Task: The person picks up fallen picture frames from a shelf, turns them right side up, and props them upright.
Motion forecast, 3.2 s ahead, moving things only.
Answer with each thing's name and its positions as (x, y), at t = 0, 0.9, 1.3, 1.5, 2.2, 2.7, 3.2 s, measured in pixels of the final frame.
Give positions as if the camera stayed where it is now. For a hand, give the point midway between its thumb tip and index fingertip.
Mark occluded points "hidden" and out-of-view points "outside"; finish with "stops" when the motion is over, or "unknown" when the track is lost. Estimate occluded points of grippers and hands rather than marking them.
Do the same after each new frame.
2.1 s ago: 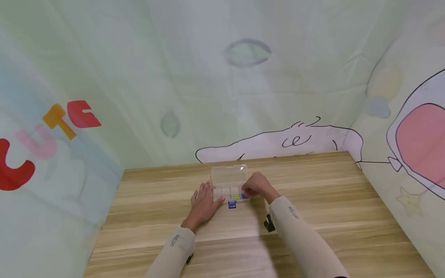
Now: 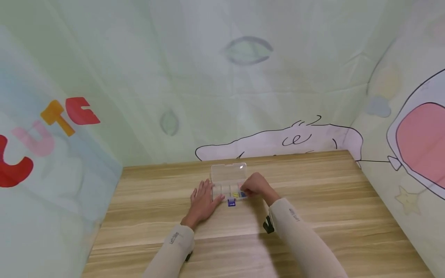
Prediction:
small pink clip: (255, 188) (255, 188) (255, 188) (255, 187) (256, 189) (246, 182) (245, 186)
right hand: (235, 190) (237, 185) (250, 184) (249, 186) (250, 188) (239, 180) (238, 183)

